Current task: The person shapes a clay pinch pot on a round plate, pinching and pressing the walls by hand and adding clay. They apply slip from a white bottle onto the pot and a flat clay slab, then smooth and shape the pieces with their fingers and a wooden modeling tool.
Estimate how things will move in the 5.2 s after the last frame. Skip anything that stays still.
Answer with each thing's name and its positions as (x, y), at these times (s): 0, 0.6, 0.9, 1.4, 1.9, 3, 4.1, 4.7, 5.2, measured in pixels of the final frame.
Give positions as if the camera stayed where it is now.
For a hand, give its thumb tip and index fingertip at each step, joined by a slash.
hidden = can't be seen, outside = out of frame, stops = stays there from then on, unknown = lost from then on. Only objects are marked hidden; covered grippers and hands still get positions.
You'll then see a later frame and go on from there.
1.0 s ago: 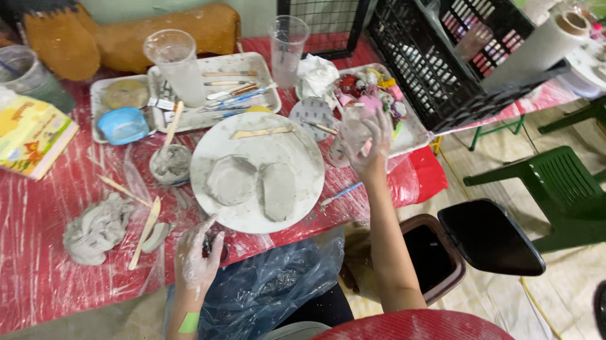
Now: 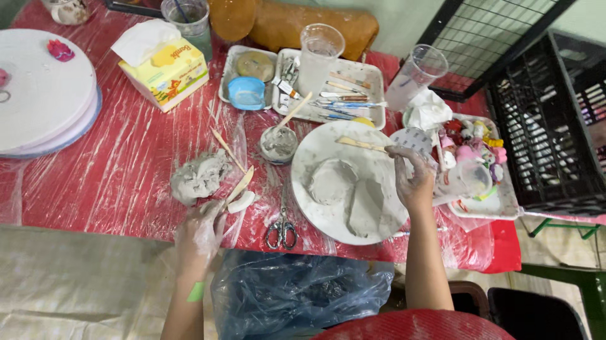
blue-handled sculpting tool: hidden hidden (358, 85) (411, 124) (406, 220) (386, 286) (394, 280) (394, 263) (427, 232)
wooden modeling knife with wide blade: (235, 193) (235, 183) (222, 194) stops
left hand: (222, 214)/(220, 201) (230, 172)/(229, 158) (250, 158)/(248, 145) (311, 207)/(315, 192) (361, 257)/(362, 232) (354, 260)/(351, 240) (355, 263)/(348, 239) (352, 259)/(344, 239) (349, 260)/(342, 240)
right hand: (398, 157)/(392, 151) (378, 89)/(375, 84) (373, 78)/(373, 75) (394, 135)/(396, 128) (387, 211)/(394, 210) (372, 259)/(375, 260) (377, 260)/(380, 259) (373, 241)/(376, 237) (410, 223)/(414, 221)

